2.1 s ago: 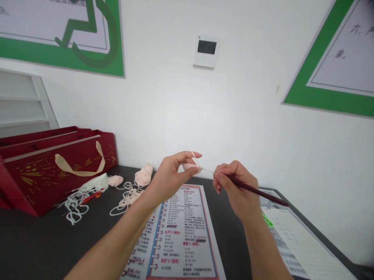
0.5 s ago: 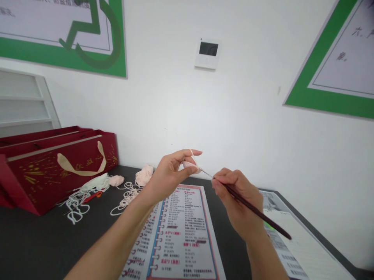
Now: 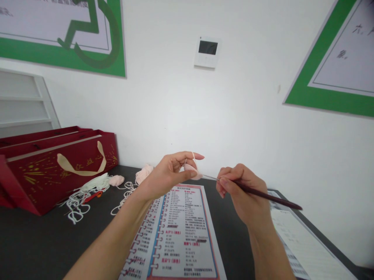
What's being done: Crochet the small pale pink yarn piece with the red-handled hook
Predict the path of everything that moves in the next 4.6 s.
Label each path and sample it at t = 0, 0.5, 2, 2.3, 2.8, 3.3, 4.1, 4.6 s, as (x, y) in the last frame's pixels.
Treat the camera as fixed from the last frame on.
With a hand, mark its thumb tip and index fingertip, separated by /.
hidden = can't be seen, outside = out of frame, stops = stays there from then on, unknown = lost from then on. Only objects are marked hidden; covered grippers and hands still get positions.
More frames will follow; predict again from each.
red-handled crochet hook: (251, 191) (215, 202) (246, 187) (241, 194) (213, 199) (240, 180) (227, 195) (241, 190)
left hand: (200, 171)/(204, 158) (208, 169)/(208, 155) (202, 168)/(203, 155) (199, 167)/(203, 155) (206, 170)/(205, 157) (198, 164)/(199, 152) (205, 169)/(208, 156) (195, 170)/(201, 158)
right hand: (220, 178)/(226, 185) (206, 179)/(206, 184) (218, 174)/(223, 180) (212, 175)/(215, 183) (203, 179)/(199, 183) (218, 170)/(223, 180) (208, 179)/(210, 180) (215, 181)/(219, 182)

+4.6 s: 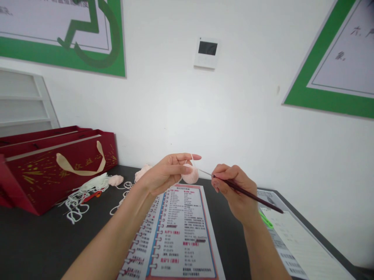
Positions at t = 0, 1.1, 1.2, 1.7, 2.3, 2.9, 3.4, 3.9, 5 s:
red-handled crochet hook: (240, 190) (245, 187) (243, 190) (221, 197) (243, 187) (215, 198) (240, 188) (245, 182) (240, 196)
small pale pink crochet piece: (191, 174) (191, 166) (192, 166) (197, 169) (191, 164) (198, 169) (194, 173) (193, 180) (194, 166)
left hand: (194, 169)/(200, 157) (202, 166)/(202, 155) (201, 165)/(202, 155) (207, 171)/(207, 156) (201, 165)/(201, 153) (207, 169)/(206, 154) (198, 169)/(202, 155) (199, 176)/(206, 166) (202, 166)/(204, 156)
right hand: (214, 180)/(218, 182) (217, 172)/(221, 179) (216, 173)/(219, 181) (205, 179)/(204, 184) (216, 173)/(219, 180) (204, 178)/(204, 180) (215, 177)/(220, 178) (223, 179)/(230, 182) (214, 174)/(216, 183)

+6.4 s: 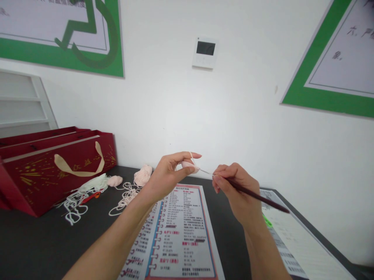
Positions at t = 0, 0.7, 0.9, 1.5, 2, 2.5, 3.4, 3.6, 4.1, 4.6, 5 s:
red-handled crochet hook: (243, 189) (229, 192) (234, 187) (237, 180) (242, 185) (235, 200) (239, 184) (241, 185) (245, 196) (229, 184) (230, 187)
small pale pink crochet piece: (189, 166) (196, 173) (191, 172) (189, 178) (189, 167) (193, 167) (190, 165) (190, 165) (190, 169) (195, 171) (196, 173)
left hand: (199, 167)/(201, 156) (200, 168)/(203, 154) (195, 168)/(199, 153) (194, 175)/(202, 166) (201, 168)/(201, 157) (200, 168)/(204, 157) (200, 164)/(200, 153) (200, 166)/(201, 157) (198, 170)/(201, 159) (205, 170)/(205, 152) (200, 168)/(203, 155)
right hand: (215, 177)/(220, 182) (207, 177)/(210, 179) (211, 177)/(215, 178) (218, 175)/(224, 180) (216, 173)/(220, 179) (209, 177)/(211, 182) (214, 170)/(218, 178) (215, 173)/(219, 179) (215, 182)/(220, 188) (207, 173)/(210, 177) (208, 176)/(212, 178)

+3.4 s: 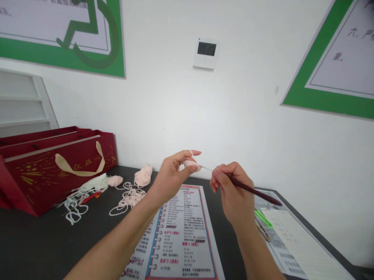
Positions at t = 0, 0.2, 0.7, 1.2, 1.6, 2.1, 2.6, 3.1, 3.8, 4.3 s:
red-handled crochet hook: (240, 184) (242, 186) (246, 196) (230, 185) (231, 187) (241, 188) (241, 182) (239, 196) (221, 195) (221, 201)
small pale pink crochet piece: (191, 165) (190, 166) (191, 169) (196, 171) (197, 173) (189, 175) (192, 167) (191, 166) (197, 170) (189, 163)
left hand: (201, 164)/(200, 154) (200, 166)/(202, 157) (199, 171)/(202, 159) (206, 170)/(206, 153) (201, 168)/(204, 156) (193, 171)/(200, 159) (202, 168)/(202, 157) (200, 165)/(201, 155) (207, 168)/(206, 155) (198, 163)/(199, 151)
right hand: (215, 170)/(219, 179) (216, 173)/(219, 180) (216, 182)/(220, 188) (208, 173)/(211, 177) (209, 177)/(212, 178) (215, 180)/(220, 183) (218, 172)/(223, 178) (213, 174)/(216, 182) (206, 178)/(204, 182) (205, 179)/(204, 185)

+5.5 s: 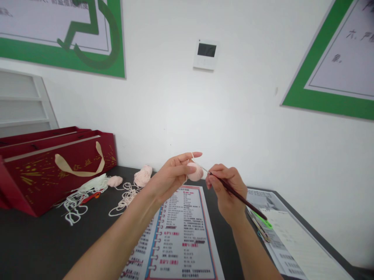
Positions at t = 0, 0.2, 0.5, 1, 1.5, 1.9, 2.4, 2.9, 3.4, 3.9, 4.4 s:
red-handled crochet hook: (231, 191) (233, 193) (241, 189) (241, 182) (242, 196) (230, 198) (212, 197) (243, 192) (239, 179) (218, 201) (237, 190)
left hand: (198, 167)/(202, 154) (194, 166)/(199, 154) (193, 171)/(201, 161) (203, 168)/(203, 157) (202, 166)/(202, 155) (205, 172)/(209, 160) (205, 168)/(204, 155) (201, 166)/(203, 156) (204, 170)/(206, 155) (206, 170)/(207, 155) (194, 170)/(200, 157)
right hand: (210, 178)/(214, 179) (210, 180)/(214, 182) (216, 182)/(221, 184) (219, 173)/(224, 178) (215, 174)/(218, 183) (209, 176)/(210, 181) (203, 178)/(199, 182) (215, 177)/(218, 184) (217, 171)/(223, 178) (204, 181)/(205, 184) (212, 180)/(217, 182)

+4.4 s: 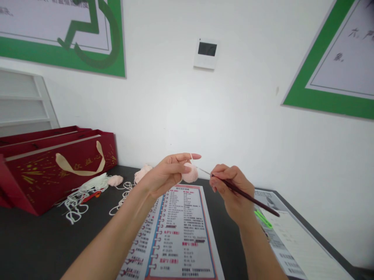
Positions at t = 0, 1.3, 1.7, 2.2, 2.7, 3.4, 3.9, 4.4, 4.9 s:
red-handled crochet hook: (237, 190) (237, 198) (221, 197) (228, 204) (236, 202) (211, 202) (238, 191) (241, 184) (243, 187)
small pale pink crochet piece: (191, 173) (191, 167) (196, 170) (192, 165) (187, 164) (198, 171) (192, 172) (190, 179) (191, 167)
left hand: (194, 169)/(200, 157) (201, 166)/(203, 156) (205, 170)/(207, 158) (202, 165)/(200, 152) (198, 166)/(200, 156) (208, 170)/(207, 155) (197, 168)/(201, 156) (195, 175)/(201, 167) (202, 168)/(203, 158)
right hand: (212, 179)/(216, 181) (210, 176)/(213, 184) (204, 180)/(204, 183) (207, 179)/(207, 183) (210, 183)/(214, 187) (202, 181)/(202, 184) (213, 178)/(218, 180) (220, 178)/(227, 182) (216, 174)/(220, 180)

